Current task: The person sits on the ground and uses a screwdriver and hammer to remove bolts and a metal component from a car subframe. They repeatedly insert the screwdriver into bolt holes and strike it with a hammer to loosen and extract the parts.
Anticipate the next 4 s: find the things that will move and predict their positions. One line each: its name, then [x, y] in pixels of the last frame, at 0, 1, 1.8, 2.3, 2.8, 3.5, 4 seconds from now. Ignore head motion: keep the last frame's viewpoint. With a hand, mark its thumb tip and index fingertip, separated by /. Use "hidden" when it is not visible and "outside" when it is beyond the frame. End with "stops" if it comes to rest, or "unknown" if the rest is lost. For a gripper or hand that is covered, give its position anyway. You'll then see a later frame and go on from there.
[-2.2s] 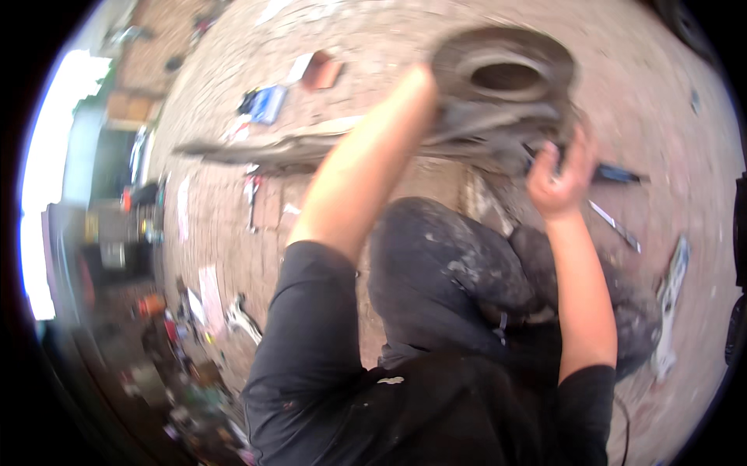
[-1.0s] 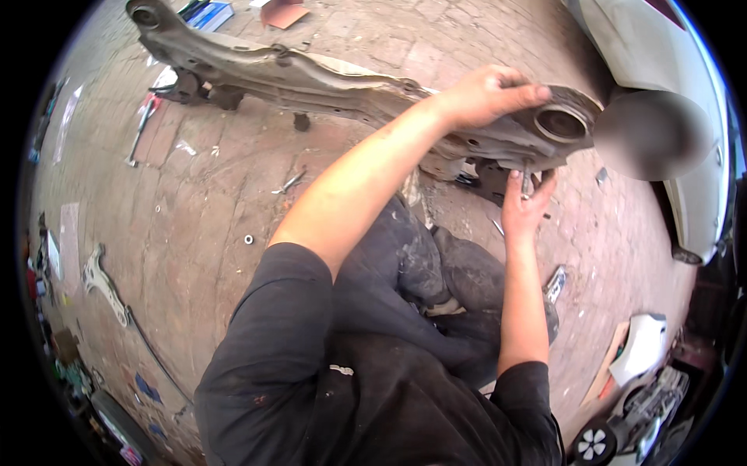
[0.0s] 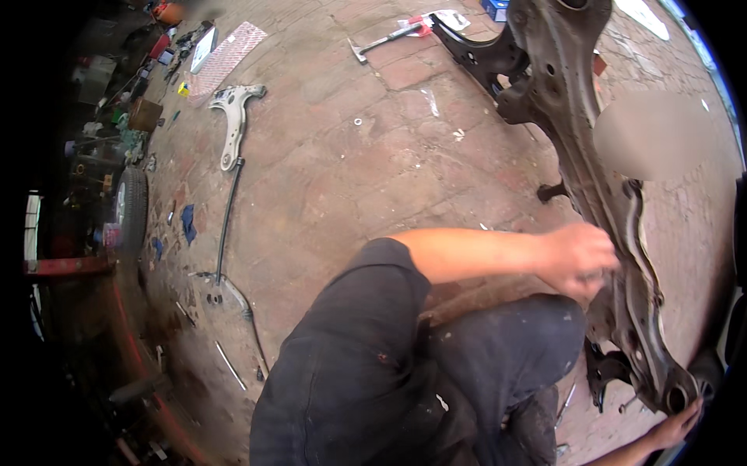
grey metal car subframe: hidden [586, 193] [647, 277] [650, 285] [654, 332] [658, 368] [657, 358]
steel pick hammer: [383, 41] [377, 40] [376, 94] [425, 185] [554, 216] [650, 379] [653, 384]
left hand: [595, 278]/[610, 262] [360, 60]/[346, 58] [355, 120]/[349, 115] [382, 191]/[379, 190] [500, 298]/[499, 276] [610, 398]/[604, 393] [618, 402]/[608, 400]

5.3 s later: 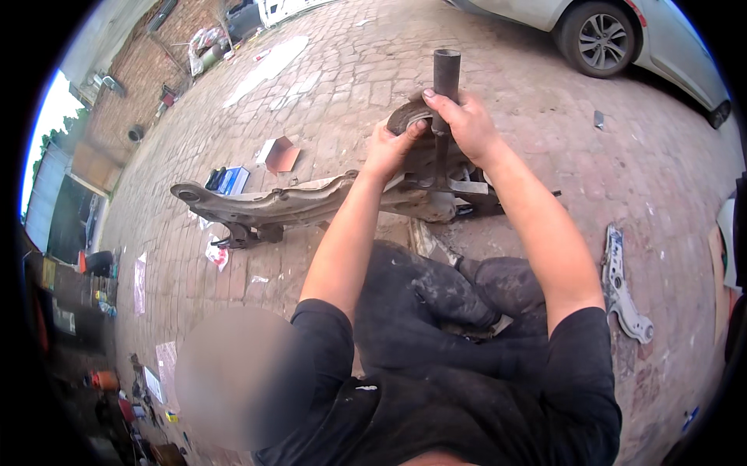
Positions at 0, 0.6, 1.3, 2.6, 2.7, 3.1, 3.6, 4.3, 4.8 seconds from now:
grey metal car subframe: [333, 198] [345, 190] [354, 185] [350, 184] stops
steel pick hammer: [442, 130] [538, 187] [519, 223] [515, 277] [517, 278] [507, 277] [535, 250] [489, 236] [505, 240]
left hand: [426, 124]/[422, 112] [426, 111]/[422, 105] stops
right hand: [428, 94]/[420, 103] [546, 142]/[542, 146] [526, 221]/[528, 208] [513, 289]/[523, 257] [513, 285]/[527, 254] [503, 284]/[525, 258] [530, 256]/[543, 227] [489, 243]/[503, 213] [504, 249]/[523, 223]

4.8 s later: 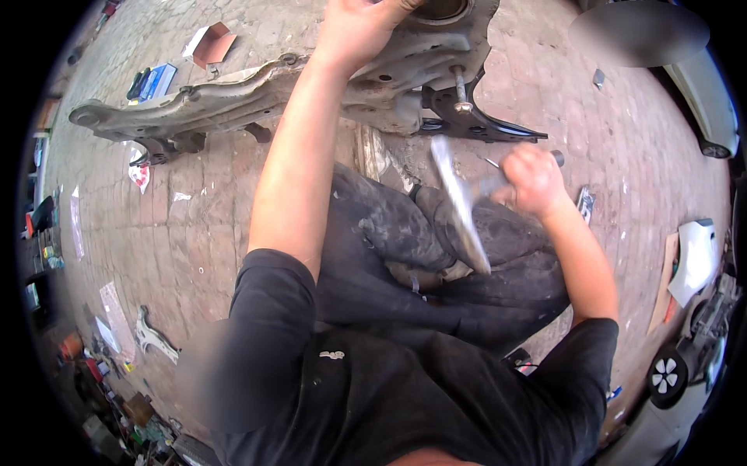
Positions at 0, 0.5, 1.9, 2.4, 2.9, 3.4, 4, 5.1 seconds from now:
grey metal car subframe: [274, 89] [275, 90] [272, 89] [270, 91] [268, 88] [269, 91] [379, 77] [371, 113]
steel pick hammer: [488, 186] [470, 204] [486, 225] [477, 201] [484, 223] [493, 258] [476, 237] [482, 201]
long steel bolt: [461, 89] [461, 89] [461, 89] [461, 89] [461, 89] [461, 89] [472, 119] hidden
left hand: outside outside outside outside outside outside [410, 44]/[389, 27] [424, 185]/[414, 175]
right hand: [485, 199]/[514, 172] [469, 211]/[492, 175] [477, 225]/[495, 196] [474, 211]/[500, 188] [474, 234]/[494, 193] [488, 260]/[503, 214] [478, 250]/[496, 221] [489, 208]/[496, 199]

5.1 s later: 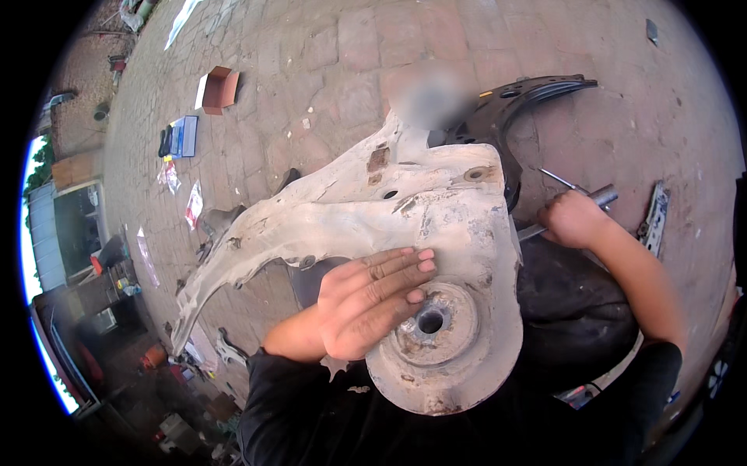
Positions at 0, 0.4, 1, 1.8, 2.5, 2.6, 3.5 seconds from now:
grey metal car subframe: [344, 216] [358, 210] [385, 228] [345, 188] [289, 124] [295, 114] [294, 97]
steel pick hammer: [537, 228] [523, 223] [524, 214] [516, 230] stops
long steel bolt: hidden hidden [500, 238] [473, 167] [430, 10] [430, 4] [537, 100]
left hand: [419, 298]/[403, 293] [372, 305]/[369, 293] [369, 377]/[388, 297] [310, 216]/[274, 141] outside outside outside
right hand: [545, 237]/[554, 224] [534, 229]/[544, 222] [534, 218]/[538, 211] [521, 193]/[527, 188] [423, 16]/[421, 39] [416, 12]/[419, 37] [528, 128]/[486, 132]

